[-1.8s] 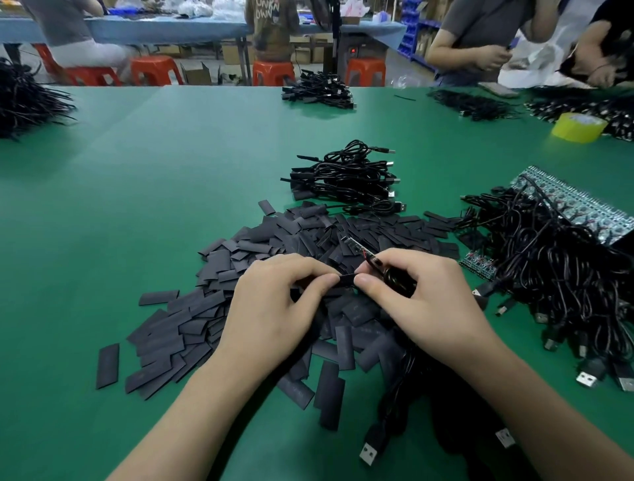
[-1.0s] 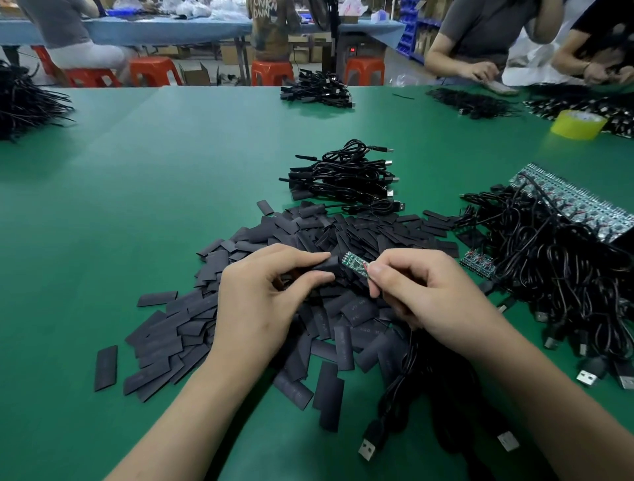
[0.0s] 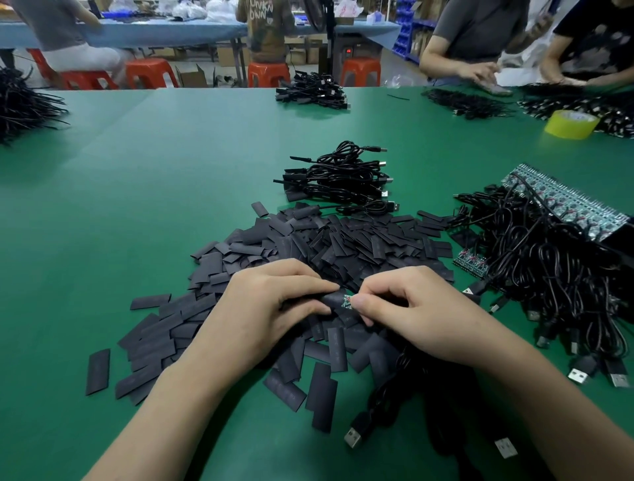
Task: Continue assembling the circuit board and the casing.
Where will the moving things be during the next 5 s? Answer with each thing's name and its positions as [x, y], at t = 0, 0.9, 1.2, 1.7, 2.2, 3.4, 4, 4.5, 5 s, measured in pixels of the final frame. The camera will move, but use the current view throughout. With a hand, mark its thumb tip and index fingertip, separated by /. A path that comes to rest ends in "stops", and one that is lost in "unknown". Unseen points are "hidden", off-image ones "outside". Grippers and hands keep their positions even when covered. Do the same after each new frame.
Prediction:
black USB cable with circuit board: [436, 367] [429, 355] [431, 356] [429, 349] [430, 349] [353, 170] [340, 168] stops
black USB cable with circuit board: [388, 391] [388, 391] [388, 391] [388, 391] [388, 391] [388, 391] [394, 380] [374, 421] [354, 421]
black USB cable with circuit board: [444, 422] [444, 422] [444, 422] [444, 422] [444, 422] [444, 422] [442, 419] [433, 439] [424, 433]
black USB cable with circuit board: [464, 387] [464, 387] [464, 387] [464, 387] [464, 387] [464, 387] [458, 370] [427, 368] [405, 364]
flat black sleeve casing: [335, 300] [338, 288] [342, 292] [339, 284] [337, 273] [298, 123] [299, 153] stops
left hand: [328, 304]/[334, 285] [333, 290]/[339, 275] [339, 293]/[342, 275] [337, 287]/[337, 270] [340, 280]/[325, 248] [353, 287]/[345, 253] [352, 290]/[350, 267] [363, 294]/[366, 285] [346, 298]/[351, 294]
right hand: [351, 297]/[374, 326] [357, 290]/[354, 305] [354, 294]/[352, 306] [359, 282]/[362, 298] [362, 278]/[361, 293] [315, 131]/[321, 123] [401, 292]/[413, 279] [371, 291]/[372, 275] [353, 294]/[356, 289]

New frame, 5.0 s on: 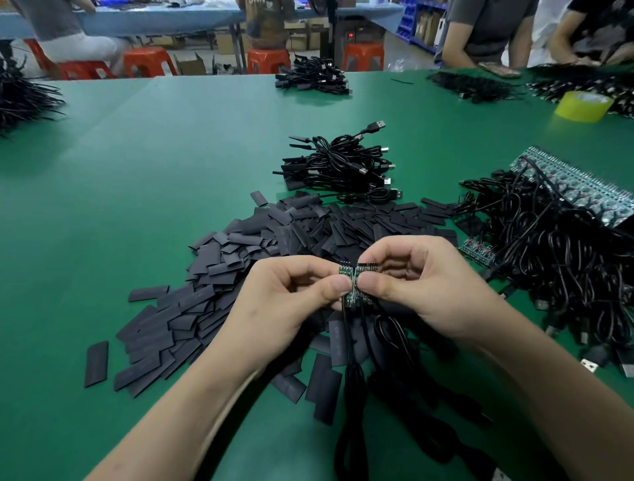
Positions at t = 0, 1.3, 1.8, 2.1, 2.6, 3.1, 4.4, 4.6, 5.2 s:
black USB cable with circuit board: [352, 417] [406, 365] [403, 364] [402, 365] [400, 358] [399, 343] [398, 354] [396, 347] [405, 353]
black USB cable with circuit board: [426, 426] [450, 419] stops
black USB cable with circuit board: [406, 357] [459, 389] stops
flat black sleeve casing: hidden [337, 264] [359, 264] [344, 262] [338, 277] [316, 260] [324, 280] [326, 275] [330, 276]
left hand: [346, 288]/[351, 284] [331, 265]/[314, 272] [342, 291]/[343, 262] [336, 286]/[333, 283] [335, 276]/[330, 265] [321, 265]/[318, 251] [331, 289]/[332, 267] [331, 282]/[331, 262] [334, 282]/[332, 264]
right hand: [353, 284]/[357, 279] [342, 268]/[363, 288] [346, 275]/[334, 279] [347, 269]/[345, 292] [348, 267]/[358, 288] [377, 235]/[364, 276] [351, 271]/[356, 298] [357, 271]/[358, 276] [349, 275]/[353, 286]

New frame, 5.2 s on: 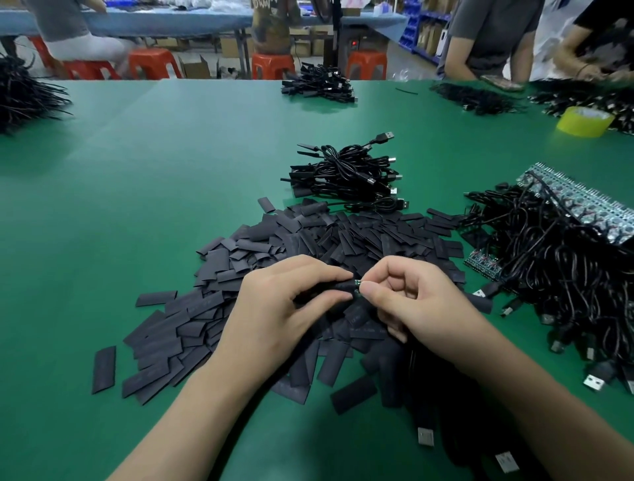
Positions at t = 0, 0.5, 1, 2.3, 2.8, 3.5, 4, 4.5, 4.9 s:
black USB cable with circuit board: [423, 369] [433, 372] [433, 368] [433, 367] [426, 375] [427, 397] [423, 371] [423, 364] [427, 340]
flat black sleeve casing: [341, 287] [354, 291] [353, 286] [351, 263] [347, 262] [347, 273] [349, 266] [348, 264] [337, 241]
left hand: [345, 293]/[343, 274] [352, 300]/[352, 282] [348, 295]/[349, 278] [344, 278]/[329, 256] [351, 285]/[340, 257] [338, 273]/[335, 268] [328, 268]/[328, 262] [325, 266]/[325, 266] [313, 255]/[314, 250]
right hand: [360, 286]/[364, 297] [361, 294]/[367, 311] [365, 285]/[367, 305] [366, 280]/[362, 296] [366, 286]/[365, 298] [347, 300]/[352, 310] [366, 279]/[354, 279] [370, 275]/[359, 276] [378, 275]/[372, 270]

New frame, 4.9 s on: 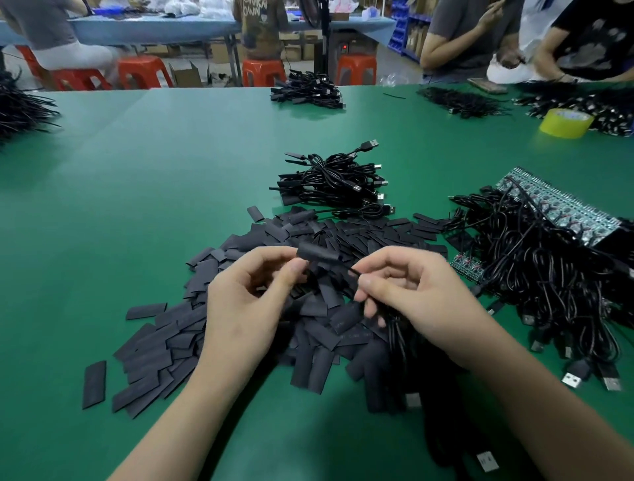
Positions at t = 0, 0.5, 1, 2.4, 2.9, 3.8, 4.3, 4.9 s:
black USB cable with circuit board: [404, 347] [352, 181] [355, 189] [355, 189] [355, 189] hidden hidden hidden
black USB cable with circuit board: [444, 428] [444, 428] [443, 429] [442, 460] [446, 468] [434, 423] [457, 411] [460, 402]
black USB cable with circuit board: [446, 392] [446, 392] [445, 383] [412, 373] [417, 378] [479, 402] stops
flat black sleeve casing: [317, 254] [304, 142] [298, 154] stops
flat black sleeve casing: hidden hidden hidden hidden hidden hidden [330, 299] [328, 271]
left hand: [298, 265]/[300, 260] [328, 297]/[330, 294] [331, 292]/[332, 294] [355, 290]/[361, 286] [364, 285]/[371, 281] [334, 342]/[339, 323] [328, 297]/[331, 290] [328, 278]/[326, 261]
right hand: [363, 282]/[356, 278] [329, 143]/[331, 137] [403, 301]/[423, 289] [365, 287]/[370, 291] [377, 277]/[374, 283] [377, 262]/[384, 294] [354, 284]/[360, 302] [375, 258]/[375, 295]

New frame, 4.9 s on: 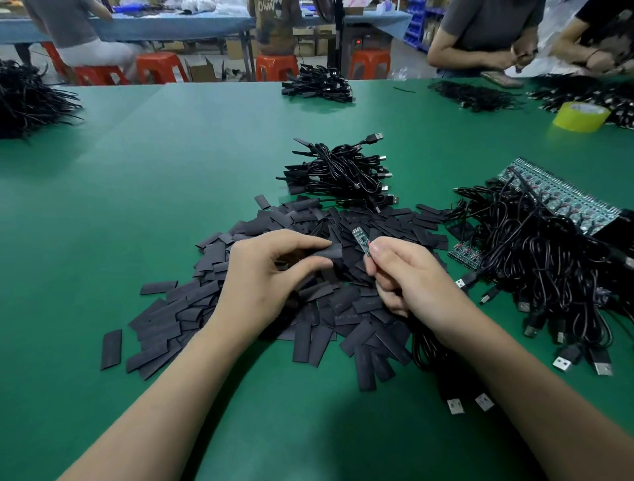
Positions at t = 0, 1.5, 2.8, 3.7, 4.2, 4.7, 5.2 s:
black USB cable with circuit board: [428, 349] [439, 361] [430, 353] [421, 346] [418, 346] [414, 342] [397, 163]
flat black sleeve casing: [328, 253] [337, 282] [333, 266] [332, 260] [338, 241] [329, 234] [330, 104]
left hand: [327, 259]/[326, 243] [334, 286]/[338, 270] [339, 274]/[345, 259] [338, 265]/[345, 247] [351, 260]/[328, 228] [340, 249]/[321, 222] [352, 261]/[337, 229]
right hand: [372, 241]/[371, 276] [350, 281]/[380, 302] [356, 267]/[356, 269] [358, 263]/[358, 264] [362, 259]/[363, 260] [359, 261]/[356, 254] [349, 110]/[349, 109]

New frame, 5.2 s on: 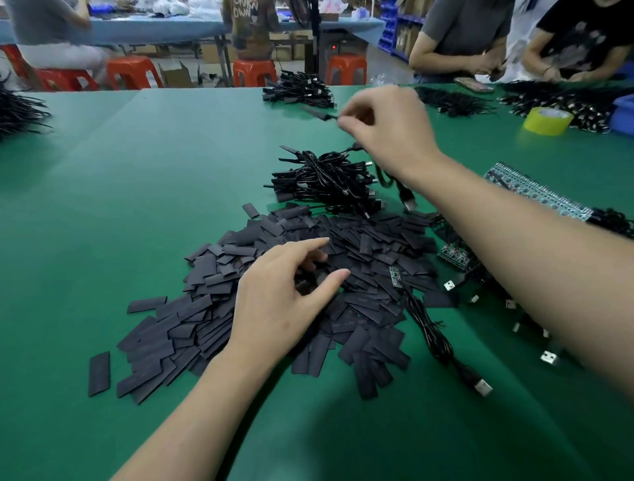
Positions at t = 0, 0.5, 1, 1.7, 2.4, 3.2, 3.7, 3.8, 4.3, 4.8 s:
black USB cable with circuit board: [386, 171] [347, 185] [347, 185] hidden hidden hidden hidden hidden hidden hidden
black USB cable with circuit board: [434, 337] [436, 338] [401, 306] [405, 325] [406, 327] [410, 333] [404, 324] [402, 324] [391, 280] [394, 280]
flat black sleeve casing: hidden hidden [334, 299] [333, 272] [321, 264] [329, 284] [325, 269] stops
left hand: [348, 269]/[331, 237] [349, 288]/[345, 279] [345, 303]/[340, 288] [341, 282]/[335, 260] [324, 270]/[321, 257] [329, 288]/[329, 272] [324, 274]/[326, 258] [327, 274]/[329, 259] [332, 275]/[334, 261] [332, 277]/[337, 262]
right hand: [337, 119]/[337, 118] [381, 270]/[422, 270] [363, 240]/[374, 244] [346, 264]/[349, 281] [348, 266]/[345, 268] [346, 283]/[349, 280] [351, 273]/[353, 272] [351, 272]/[353, 272] [355, 273]/[353, 269] [356, 271]/[352, 269]

